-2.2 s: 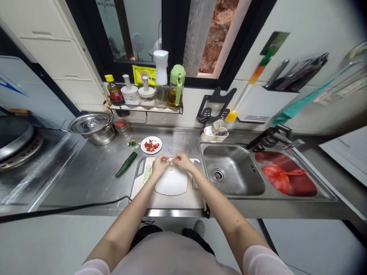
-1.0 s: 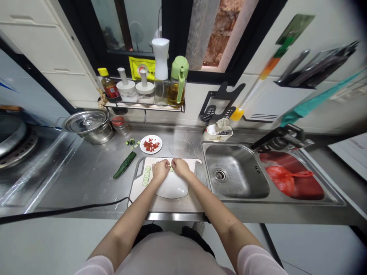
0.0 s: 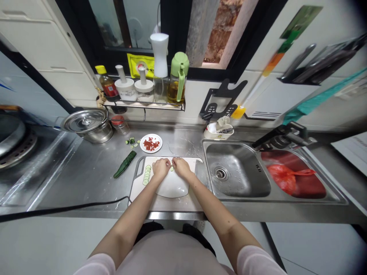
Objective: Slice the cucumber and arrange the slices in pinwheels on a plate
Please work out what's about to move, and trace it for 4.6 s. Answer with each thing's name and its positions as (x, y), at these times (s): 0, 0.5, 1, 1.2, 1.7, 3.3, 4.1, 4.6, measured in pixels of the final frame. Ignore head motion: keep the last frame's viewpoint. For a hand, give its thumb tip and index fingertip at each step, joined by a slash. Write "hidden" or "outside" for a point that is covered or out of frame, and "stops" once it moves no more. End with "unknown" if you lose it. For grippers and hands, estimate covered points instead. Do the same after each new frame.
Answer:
left hand: (170, 164)/(170, 165) (170, 164)/(169, 164) (170, 164)/(169, 164) (170, 164)/(169, 164) (170, 165)/(169, 165) (144, 174)/(143, 172) (145, 183)/(141, 183) (145, 184)/(142, 180)
right hand: (174, 163)/(173, 163) (175, 163)/(175, 163) (175, 164)/(175, 163) (175, 164)/(175, 163) (175, 165)/(174, 164) (180, 177)/(178, 176) (183, 185)/(181, 184) (182, 186)/(179, 185)

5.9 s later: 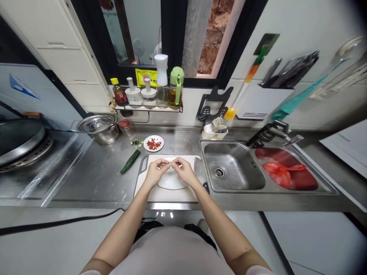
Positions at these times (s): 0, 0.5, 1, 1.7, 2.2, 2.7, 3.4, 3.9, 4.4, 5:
thin cucumber slice: (171, 164) (172, 164) (174, 165) (178, 170) (183, 172) stops
left hand: (171, 164)/(169, 164) (170, 164)/(170, 164) (171, 164)/(172, 165) (178, 168)/(176, 166) (182, 173)/(183, 167) stops
right hand: (172, 163)/(172, 165) (173, 163)/(173, 164) (174, 164)/(174, 166) (180, 170)/(179, 172) (186, 174)/(185, 175) (186, 174)/(185, 172) stops

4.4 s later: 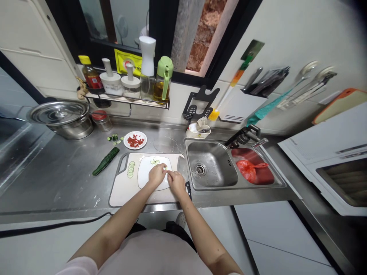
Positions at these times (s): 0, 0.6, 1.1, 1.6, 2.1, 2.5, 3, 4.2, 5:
thin cucumber slice: hidden hidden hidden hidden (130, 173) (127, 176) (140, 166) (157, 159) (157, 163)
left hand: (165, 170)/(166, 167) (165, 170)/(166, 167) (166, 170)/(166, 167) (154, 169)/(155, 166) (129, 175)/(125, 175) (130, 176)/(127, 175) (141, 166)/(138, 165) (155, 156)/(155, 158) (153, 157)/(158, 160)
right hand: (169, 175)/(167, 172) (170, 175)/(168, 172) (171, 175)/(169, 171) (174, 173)/(172, 169) (172, 174)/(169, 170) (171, 175)/(168, 171) (160, 167)/(158, 165) (157, 156)/(158, 158) (158, 160)/(159, 161)

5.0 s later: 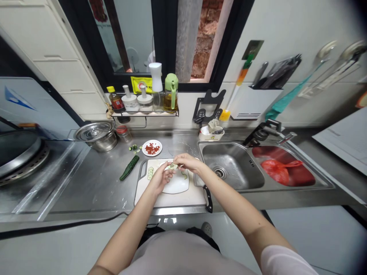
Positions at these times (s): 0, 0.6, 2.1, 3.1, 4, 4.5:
thin cucumber slice: (173, 166) (176, 166) (183, 172) stops
left hand: (169, 161)/(173, 163) (176, 167)/(173, 159) (181, 174)/(182, 175) stops
right hand: (173, 163)/(174, 164) (175, 166)/(177, 167) (185, 171)/(183, 172) (184, 172)/(185, 172) (187, 171)/(188, 171) (187, 172)/(188, 172)

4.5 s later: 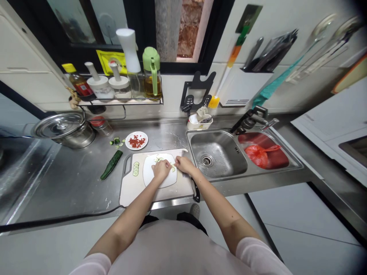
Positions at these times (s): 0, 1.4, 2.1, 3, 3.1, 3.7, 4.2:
thin cucumber slice: hidden hidden (134, 172) (138, 171) (140, 171) (148, 168) (152, 163)
left hand: (170, 165)/(169, 167) (141, 170)/(140, 169) (134, 174)/(132, 172) (137, 171)/(136, 170) (139, 170)/(137, 169) (147, 167)/(144, 163) (147, 159)/(153, 169)
right hand: (175, 164)/(176, 164) (178, 164)/(177, 163) (175, 173)/(175, 175) (166, 170)/(166, 171) (164, 170)/(163, 170) (150, 165)/(150, 167) (156, 164)/(151, 163)

